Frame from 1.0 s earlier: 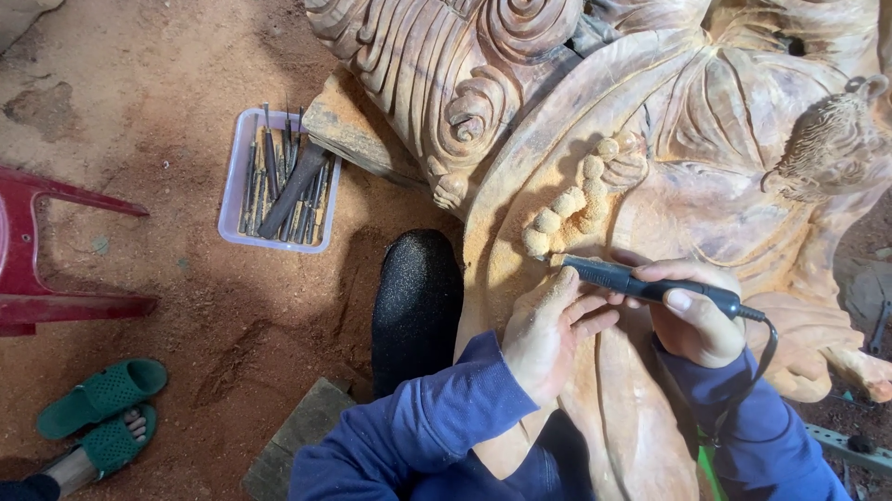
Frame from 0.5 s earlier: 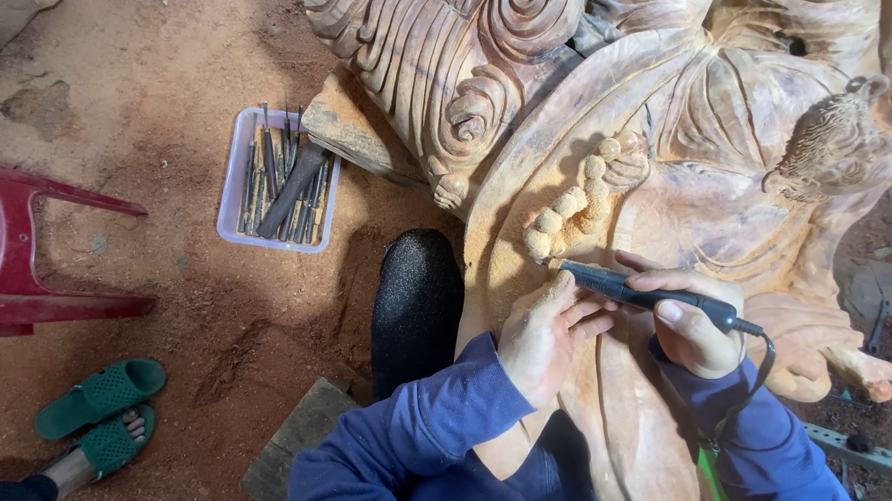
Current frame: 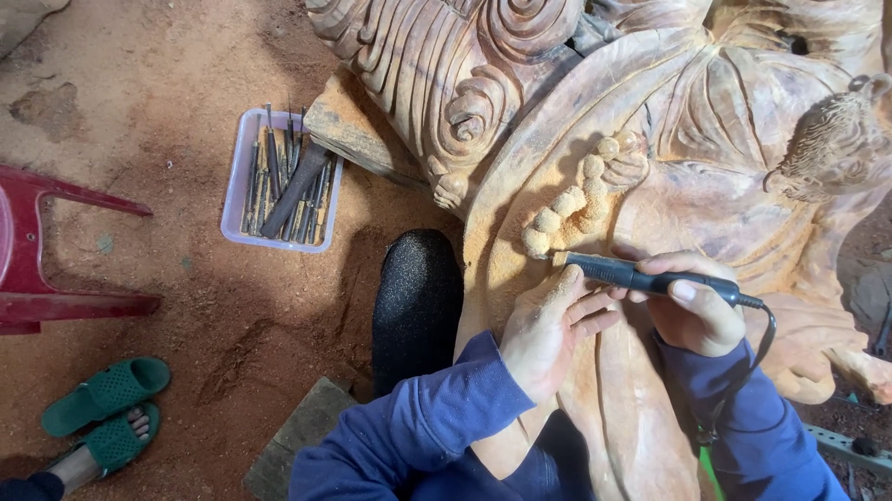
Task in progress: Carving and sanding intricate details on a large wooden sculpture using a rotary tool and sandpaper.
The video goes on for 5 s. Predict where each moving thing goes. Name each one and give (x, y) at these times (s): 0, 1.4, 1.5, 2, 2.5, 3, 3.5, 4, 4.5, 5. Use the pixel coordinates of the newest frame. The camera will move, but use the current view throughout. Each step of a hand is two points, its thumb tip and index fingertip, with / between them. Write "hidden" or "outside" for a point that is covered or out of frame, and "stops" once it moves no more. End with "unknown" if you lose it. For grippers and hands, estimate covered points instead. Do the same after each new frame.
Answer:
dark corded rotary tool: (647, 278) (592, 344) (597, 348) (602, 340) (602, 340) (599, 342) (588, 346) (595, 340) (619, 345) (621, 338)
left hand: (576, 268)/(600, 272) (557, 281)/(584, 281) (560, 285)/(582, 282) (560, 276)/(582, 273) (564, 280)/(586, 278) (564, 281)/(586, 284) (556, 284)/(580, 276) (557, 287)/(582, 282) (576, 294)/(599, 289) (572, 285)/(596, 285)
right hand: (678, 292)/(648, 269) (568, 378)/(566, 340) (581, 369)/(571, 339) (587, 368)/(572, 337) (586, 365)/(575, 339) (582, 366)/(573, 338) (571, 367)/(561, 336) (581, 364)/(570, 335) (609, 375)/(597, 344) (610, 365)/(601, 336)

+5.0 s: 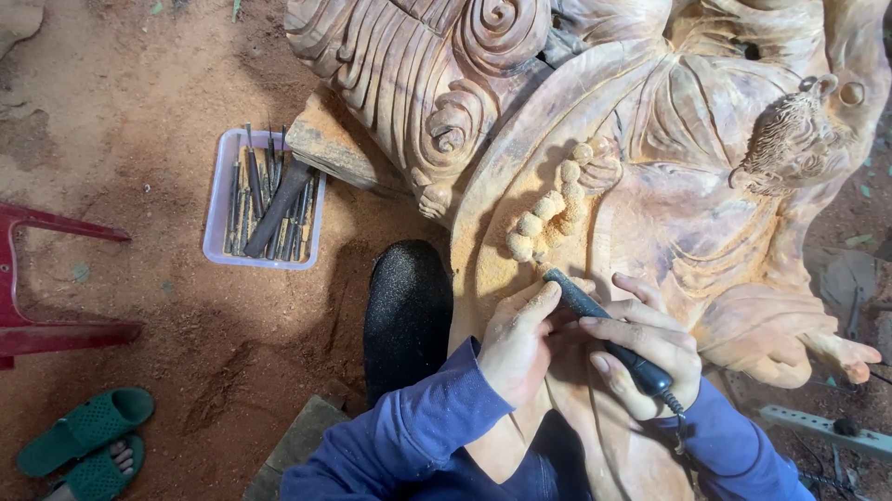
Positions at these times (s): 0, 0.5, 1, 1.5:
dark corded rotary tool: (606, 331) (613, 321) (617, 319) (615, 309)
left hand: (557, 283)/(580, 283) (562, 281)/(580, 280) (567, 281)/(582, 272) (565, 264)/(582, 259)
right hand: (597, 357)/(587, 330) (610, 346)/(600, 318) (615, 344)/(608, 313) (606, 332)/(597, 304)

